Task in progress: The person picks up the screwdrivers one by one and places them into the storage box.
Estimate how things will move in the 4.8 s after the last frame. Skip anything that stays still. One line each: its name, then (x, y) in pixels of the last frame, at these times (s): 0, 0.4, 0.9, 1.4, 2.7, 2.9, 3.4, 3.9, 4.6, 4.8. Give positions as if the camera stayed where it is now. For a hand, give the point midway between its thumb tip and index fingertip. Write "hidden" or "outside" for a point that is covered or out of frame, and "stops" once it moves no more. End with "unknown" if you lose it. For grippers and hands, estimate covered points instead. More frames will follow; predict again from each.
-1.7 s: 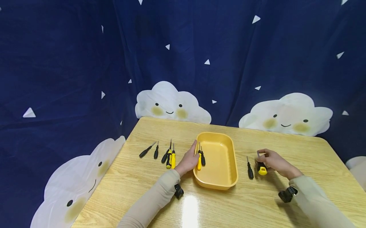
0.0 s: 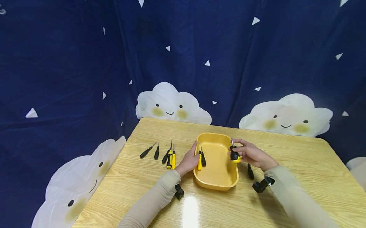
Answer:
stubby black and yellow screwdriver: (234, 155) (227, 153) (219, 151) (216, 151) (213, 155) (213, 157) (208, 157) stops
right hand: (233, 146) (226, 144) (219, 142) (216, 142) (212, 148) (212, 149) (212, 150) (212, 146) (216, 144) (220, 142)

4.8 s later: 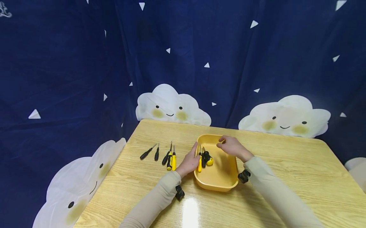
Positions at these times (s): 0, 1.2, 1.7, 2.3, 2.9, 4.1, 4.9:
right hand: (220, 143) (243, 147) (248, 152) (250, 160) (251, 168) (251, 166) (252, 163)

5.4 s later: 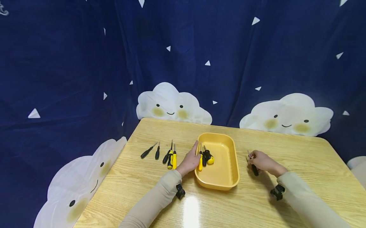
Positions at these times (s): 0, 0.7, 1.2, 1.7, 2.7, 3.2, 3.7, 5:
small black screwdriver: (253, 167) (252, 161) (247, 156) (240, 151) (227, 146) (223, 146) (220, 146) (216, 152)
right hand: (251, 160) (250, 152) (247, 147) (240, 142) (228, 138) (224, 138) (221, 139) (216, 144)

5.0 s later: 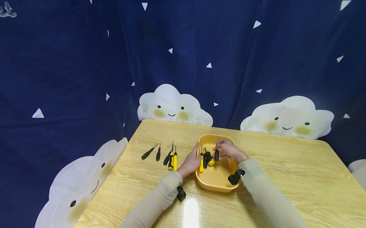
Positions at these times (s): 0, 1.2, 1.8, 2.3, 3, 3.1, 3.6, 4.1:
right hand: (217, 145) (218, 152) (218, 154) (218, 152) (215, 145) (215, 144) (225, 143) (234, 149)

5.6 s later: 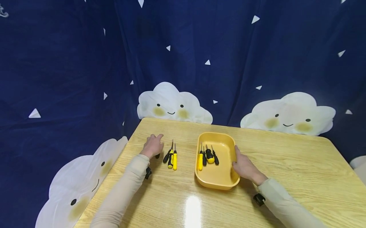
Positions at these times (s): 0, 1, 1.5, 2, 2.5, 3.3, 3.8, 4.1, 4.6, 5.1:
black-handled screwdriver: hidden (152, 147) (153, 145) (155, 142) (160, 136) (173, 145) (183, 147) (187, 147) (198, 147) (210, 146)
left hand: (165, 138) (153, 148) (153, 149) (156, 144) (162, 138) (178, 138) (187, 140) (192, 140) (204, 140) (215, 139)

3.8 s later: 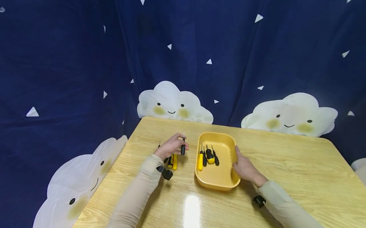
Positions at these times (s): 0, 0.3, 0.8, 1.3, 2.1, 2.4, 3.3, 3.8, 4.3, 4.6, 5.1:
black-handled screwdriver: (183, 147) (188, 147) (199, 147) (210, 146) (218, 148) (219, 150) (223, 156) (226, 157) (224, 161) (227, 159) (227, 159)
left hand: (187, 140) (193, 140) (205, 140) (216, 139) (222, 142) (224, 144) (227, 150) (228, 154) (226, 150) (227, 145) (220, 138)

